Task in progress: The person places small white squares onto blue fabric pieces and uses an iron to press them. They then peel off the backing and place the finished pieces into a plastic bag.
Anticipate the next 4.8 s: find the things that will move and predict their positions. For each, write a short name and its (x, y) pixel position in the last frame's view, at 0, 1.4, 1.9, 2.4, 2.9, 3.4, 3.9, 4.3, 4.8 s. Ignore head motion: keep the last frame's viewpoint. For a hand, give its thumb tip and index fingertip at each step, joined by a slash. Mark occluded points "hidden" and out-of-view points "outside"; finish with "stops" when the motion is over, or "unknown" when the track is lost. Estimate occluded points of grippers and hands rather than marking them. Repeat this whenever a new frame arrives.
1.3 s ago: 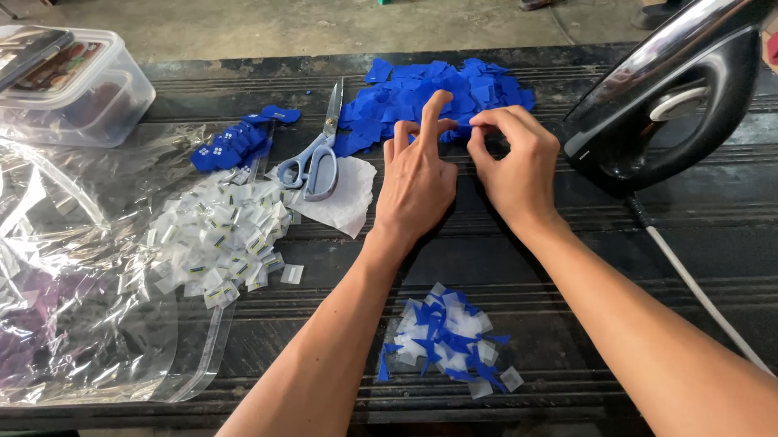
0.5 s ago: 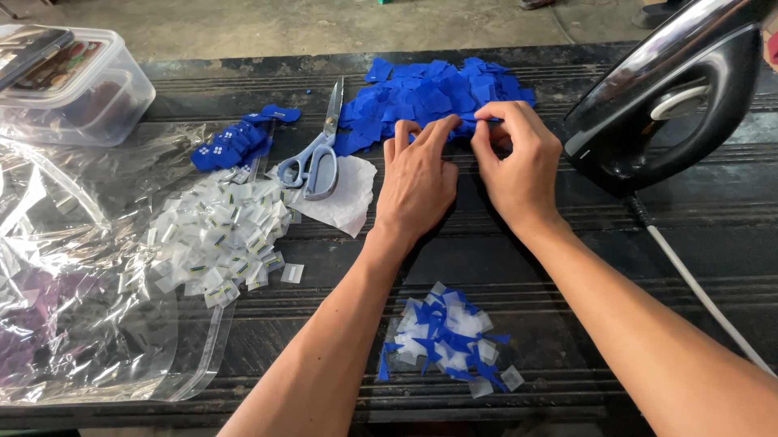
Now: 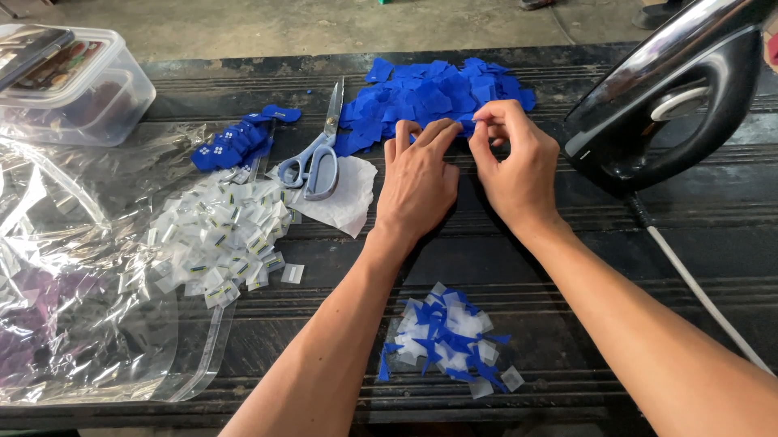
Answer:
small blue fabric piece: (468, 125) (449, 135) (445, 141) (447, 150) (449, 191) stops
left hand: (440, 175)/(458, 132) (437, 123)/(444, 122) (438, 134)/(439, 117) (443, 156)/(440, 136) (444, 188)/(446, 179) (443, 190)/(443, 183) (436, 177)/(438, 175) (440, 185)/(436, 182) (442, 177)/(439, 182)
right hand: (481, 120)/(479, 120) (455, 147)/(462, 149) (450, 156)/(452, 143) (451, 143)/(451, 132) (450, 180)/(449, 173) (449, 188)/(449, 174) (449, 194)/(454, 169) (452, 200)/(452, 176) (447, 199)/(451, 176)

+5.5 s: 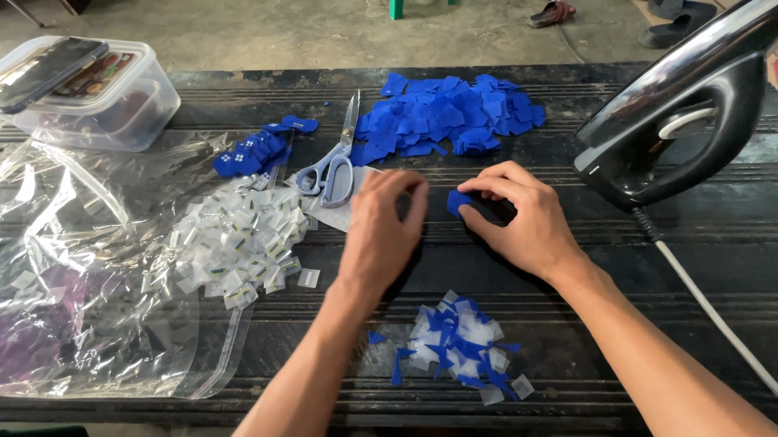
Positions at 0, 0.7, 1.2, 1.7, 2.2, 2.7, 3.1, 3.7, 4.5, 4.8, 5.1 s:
small white transfer square: hidden hidden hidden (435, 180) (476, 175) (472, 181) (470, 181) (469, 180) (461, 193) stops
left hand: (425, 189)/(429, 185) (265, 189)/(259, 186) (255, 175)/(252, 176) (430, 174)/(436, 164) (469, 179)/(472, 170) (462, 183)/(470, 174) (463, 182)/(463, 173) (466, 184)/(462, 179) (457, 207)/(453, 197) stops
right hand: (457, 210)/(464, 189) (460, 207)/(464, 191) (460, 208)/(466, 191) (460, 206)/(467, 187) (472, 185)/(478, 167) (477, 179)/(480, 176) (468, 190)/(477, 170) (473, 191)/(474, 179) (467, 200)/(465, 188) (467, 201)/(467, 184) (468, 198)/(468, 178)

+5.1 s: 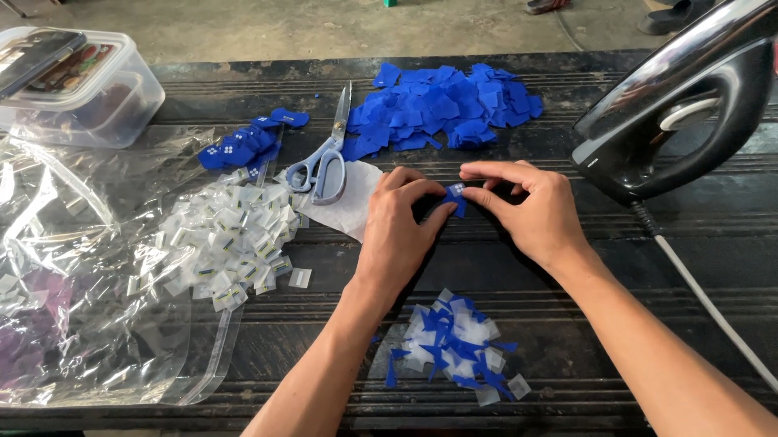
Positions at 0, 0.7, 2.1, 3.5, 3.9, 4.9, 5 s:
white paper sheet: (345, 202) (345, 202) (345, 202) (355, 194) (411, 182) (459, 198) (458, 199)
left hand: (453, 203)/(445, 193) (454, 203)/(445, 193) (454, 203)/(445, 192) (393, 203)/(384, 169) (445, 191)/(449, 162) (421, 184)/(409, 169) (421, 184)/(414, 173)
right hand: (463, 194)/(463, 174) (463, 196)/(461, 177) (466, 185)/(464, 171) (484, 171)/(472, 164) (485, 160)/(471, 164) (488, 168)/(491, 164) (487, 173)/(490, 154)

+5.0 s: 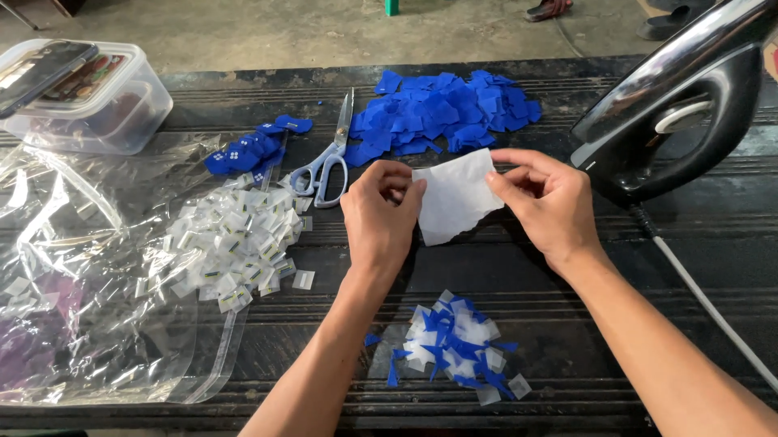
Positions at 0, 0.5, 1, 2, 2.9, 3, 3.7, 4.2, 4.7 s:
black and chrome clothes iron: (669, 110) (669, 110) (669, 110) (669, 110) (669, 110) (669, 110) (682, 99) (646, 99) (617, 128)
left hand: (421, 186)/(414, 175) (425, 188)/(416, 172) (427, 193)/(409, 171) (444, 215)/(435, 190) (438, 216)/(432, 189) (441, 215)/(432, 189) stops
right hand: (486, 176)/(488, 157) (485, 195)/(485, 163) (495, 197)/(485, 170) (471, 209)/(475, 200) (542, 149)/(553, 151) (600, 137)/(633, 170) (718, 120)/(720, 143) (689, 102)/(667, 130) (616, 61)/(643, 113)

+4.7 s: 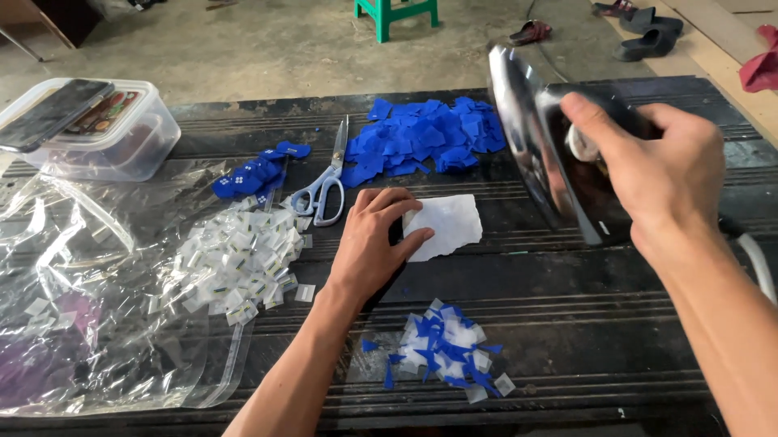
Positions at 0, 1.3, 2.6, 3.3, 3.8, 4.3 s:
black and chrome clothes iron: (577, 152) (551, 219) (546, 216) (580, 131) (598, 128) (591, 128)
right hand: (568, 98)/(595, 140) (511, 191)/(557, 192) (506, 196)/(549, 185) (622, 80)/(621, 106) (652, 113)/(640, 127) (685, 168)/(678, 168)

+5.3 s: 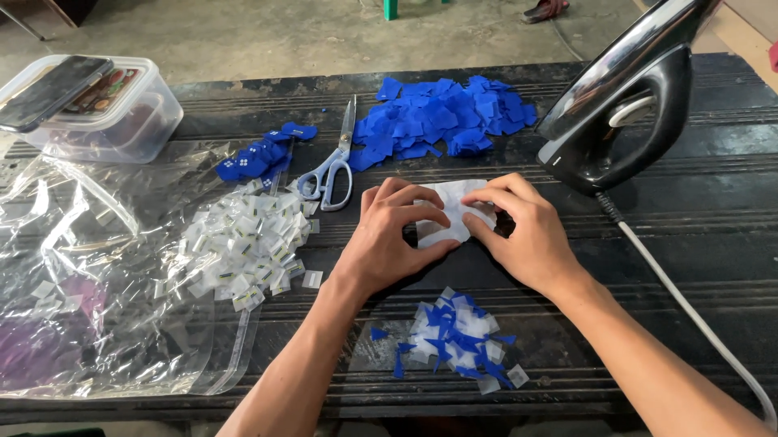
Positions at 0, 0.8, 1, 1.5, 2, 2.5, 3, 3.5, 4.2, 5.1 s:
white paper sheet: (455, 212) (457, 208) (454, 208) (455, 198) (451, 194) (408, 178) (384, 186) (387, 186) (396, 182) (374, 179)
left hand: (452, 246)/(446, 228) (459, 249)/(449, 229) (456, 244)/(450, 229) (445, 220)/(444, 215) (439, 203)/(438, 197) (405, 196)/(405, 194) (394, 195)/(380, 202) (409, 183)/(364, 161) (416, 162)/(384, 164) (412, 196)/(389, 191)
right hand: (460, 217)/(465, 204) (501, 201)/(488, 191) (492, 202)/(490, 191) (503, 188)/(504, 179) (468, 217)/(462, 215) stops

